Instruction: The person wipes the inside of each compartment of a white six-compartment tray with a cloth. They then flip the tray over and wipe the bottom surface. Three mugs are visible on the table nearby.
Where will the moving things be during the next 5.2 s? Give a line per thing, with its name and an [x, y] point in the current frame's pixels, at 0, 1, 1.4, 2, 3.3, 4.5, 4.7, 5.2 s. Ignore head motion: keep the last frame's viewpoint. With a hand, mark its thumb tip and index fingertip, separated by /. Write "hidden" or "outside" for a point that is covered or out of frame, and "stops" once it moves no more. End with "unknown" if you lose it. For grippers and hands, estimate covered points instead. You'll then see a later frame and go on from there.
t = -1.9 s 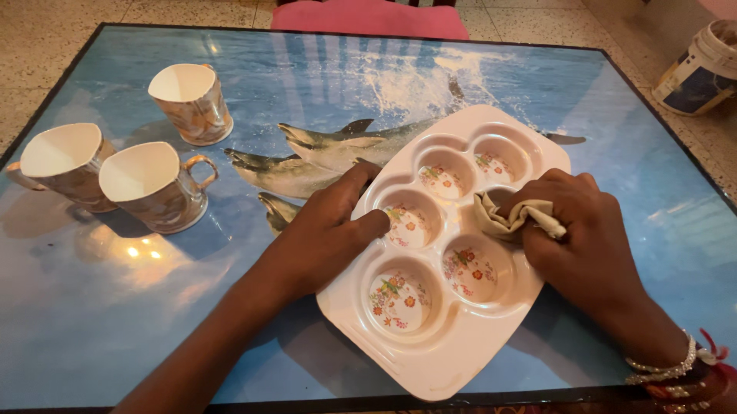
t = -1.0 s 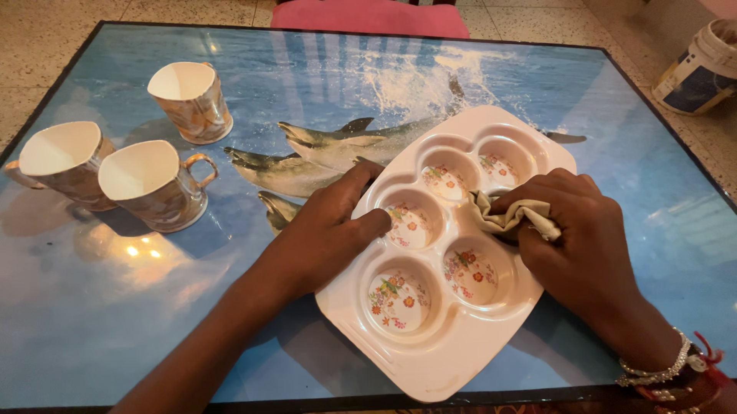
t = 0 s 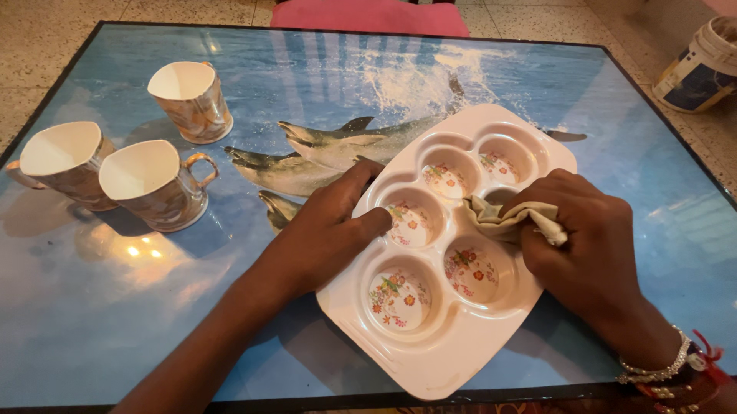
beige cloth: [512, 216] [518, 216] [533, 208] [555, 117] [461, 180] [468, 178] stops
right hand: [533, 224]/[506, 206] [543, 216]/[515, 198] [563, 208]/[532, 189] [543, 128]/[539, 100] [489, 204]/[447, 190] [494, 218]/[463, 171] [501, 211]/[455, 167] [491, 211]/[443, 178]

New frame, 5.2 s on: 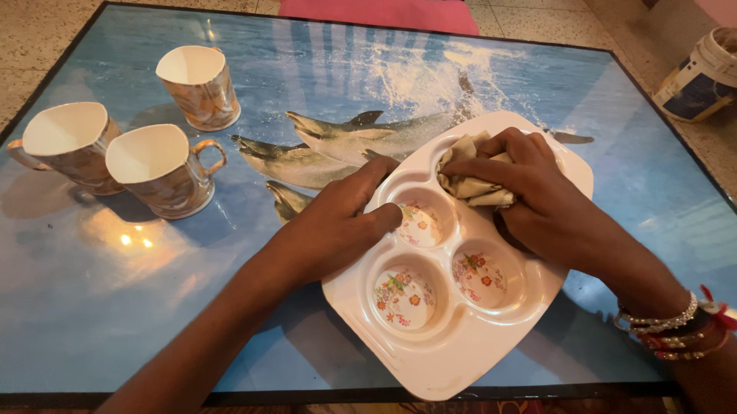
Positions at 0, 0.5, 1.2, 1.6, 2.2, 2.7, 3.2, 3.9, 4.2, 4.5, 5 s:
beige cloth: [474, 173] [473, 173] [478, 168] [475, 170] [475, 171] [472, 185] [467, 194] [468, 182] [468, 191] [471, 185] [467, 182]
right hand: [495, 206]/[447, 171] [501, 208]/[449, 172] [505, 210]/[469, 163] [501, 210]/[448, 171] [484, 212]/[465, 154] [488, 210]/[484, 180] [469, 217]/[445, 176] [475, 201]/[495, 194] [466, 210]/[447, 166] [486, 211]/[455, 161] [478, 209]/[470, 184]

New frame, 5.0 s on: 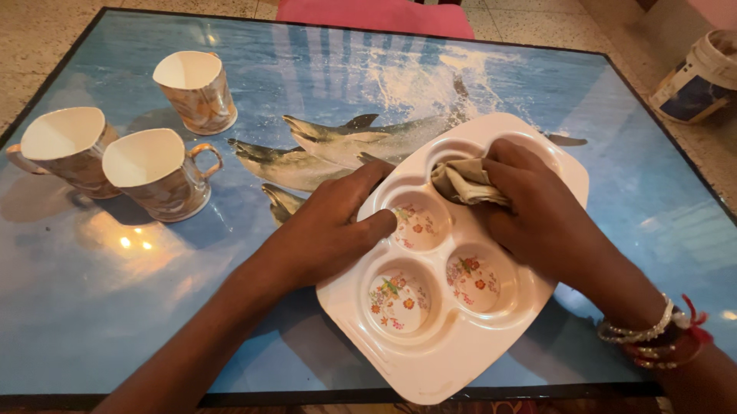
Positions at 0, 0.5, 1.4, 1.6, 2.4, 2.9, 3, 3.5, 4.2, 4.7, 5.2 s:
white six-compartment tray: [448, 252] [450, 249] [454, 249] [454, 248] [453, 246] [453, 247] [454, 246] [452, 246] [450, 244] [433, 246] [438, 243]
beige cloth: [469, 182] [475, 190] [480, 183] [480, 182] [479, 171] [475, 180] [475, 187] [473, 181] [505, 146] [526, 148] [509, 164]
left hand: [389, 219]/[400, 184] [391, 215]/[402, 182] [395, 214]/[403, 184] [395, 215]/[405, 180] [394, 213]/[403, 179] [395, 213]/[404, 178] [395, 214]/[404, 181] [394, 215]/[403, 180] [389, 212]/[400, 177] [369, 220]/[391, 185] [377, 214]/[397, 175]
right hand: [480, 209]/[471, 183] [490, 222]/[463, 169] [493, 206]/[460, 168] [492, 211]/[475, 160] [495, 207]/[456, 159] [491, 201]/[482, 168] [489, 210]/[469, 172] [482, 209]/[460, 164] [503, 176]/[496, 135] [535, 161]/[542, 127] [519, 194]/[519, 173]

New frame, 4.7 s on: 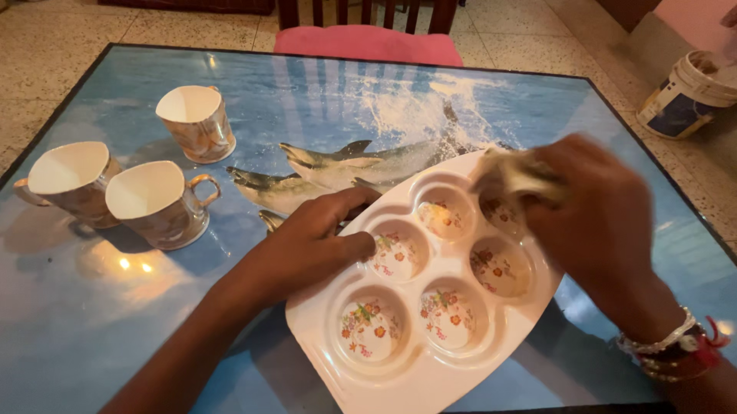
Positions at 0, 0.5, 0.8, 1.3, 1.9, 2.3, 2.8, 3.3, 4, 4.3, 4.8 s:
beige cloth: [514, 177] [499, 192] [506, 199] [512, 215] [508, 207] [507, 207] [505, 197] [513, 204] [501, 198] [505, 204] [509, 192]
right hand: [522, 189]/[527, 158] [510, 220]/[508, 200] [521, 220]/[502, 192] [526, 243]/[504, 211] [531, 230]/[493, 191] [529, 235]/[517, 205] [515, 223]/[503, 183] [529, 221]/[517, 186] [508, 223]/[494, 190] [518, 228]/[487, 194] [512, 231]/[502, 192]

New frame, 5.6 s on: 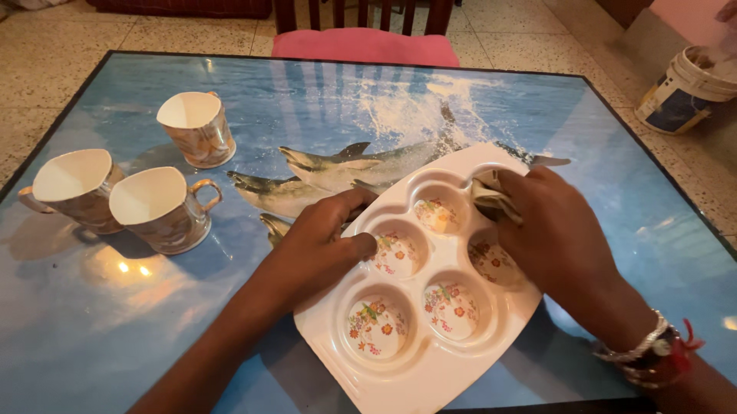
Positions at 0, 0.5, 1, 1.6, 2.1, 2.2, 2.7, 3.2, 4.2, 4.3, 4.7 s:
white six-compartment tray: [428, 269] [428, 267] [429, 258] [426, 239] [476, 220] [460, 221] [426, 239] [434, 240] stops
beige cloth: [494, 197] [506, 189] [550, 151] [559, 146] [685, 60] [615, 100] [384, 209] [386, 202] [441, 248] [443, 266] [446, 291]
left hand: [370, 246]/[384, 212] [369, 244]/[384, 211] [375, 224]/[379, 179] [450, 332]/[432, 318] [409, 187]/[421, 185] [391, 192]/[407, 190] [349, 203]/[372, 196] [346, 220]/[351, 208] [351, 218]/[343, 216] [355, 220]/[349, 214] [390, 217]/[397, 203]
right hand: [499, 220]/[495, 190] [505, 208]/[508, 202] [566, 137]/[553, 133] [551, 179]/[539, 137] [673, 111]/[684, 71] [625, 117]/[636, 79] [434, 270]/[380, 219] [455, 262]/[393, 202] [468, 299]/[430, 247] [445, 320]/[432, 259] [463, 331]/[441, 272]

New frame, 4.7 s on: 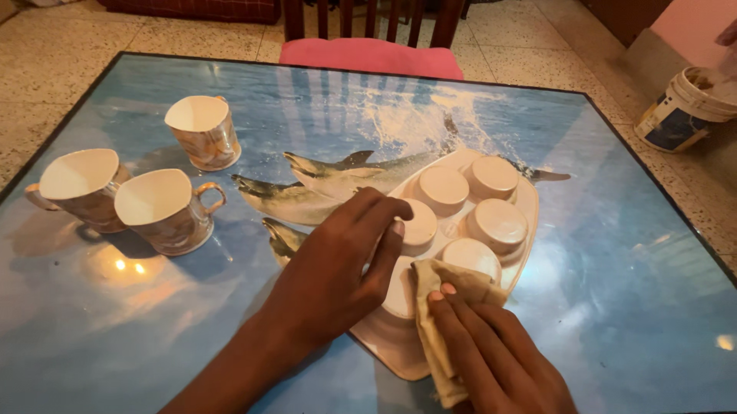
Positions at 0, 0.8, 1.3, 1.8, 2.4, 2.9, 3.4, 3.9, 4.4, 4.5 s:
white six-compartment tray: [440, 259] [442, 244] stops
beige cloth: [449, 310] [465, 315] [467, 308] [461, 328] [449, 318] [481, 329] [455, 326] [486, 321] [486, 310] [457, 326]
left hand: [395, 235]/[403, 221] [407, 255]/[406, 241] [405, 254]/[407, 238] [411, 260]/[410, 240] stops
right hand: [465, 352]/[444, 292] [460, 348]/[447, 287] [473, 339]/[472, 276] [448, 366]/[446, 285] [477, 366]/[451, 285] [476, 341]/[470, 279] [468, 354]/[444, 281] [483, 342]/[478, 274] [483, 341]/[484, 265] [463, 349]/[455, 279]

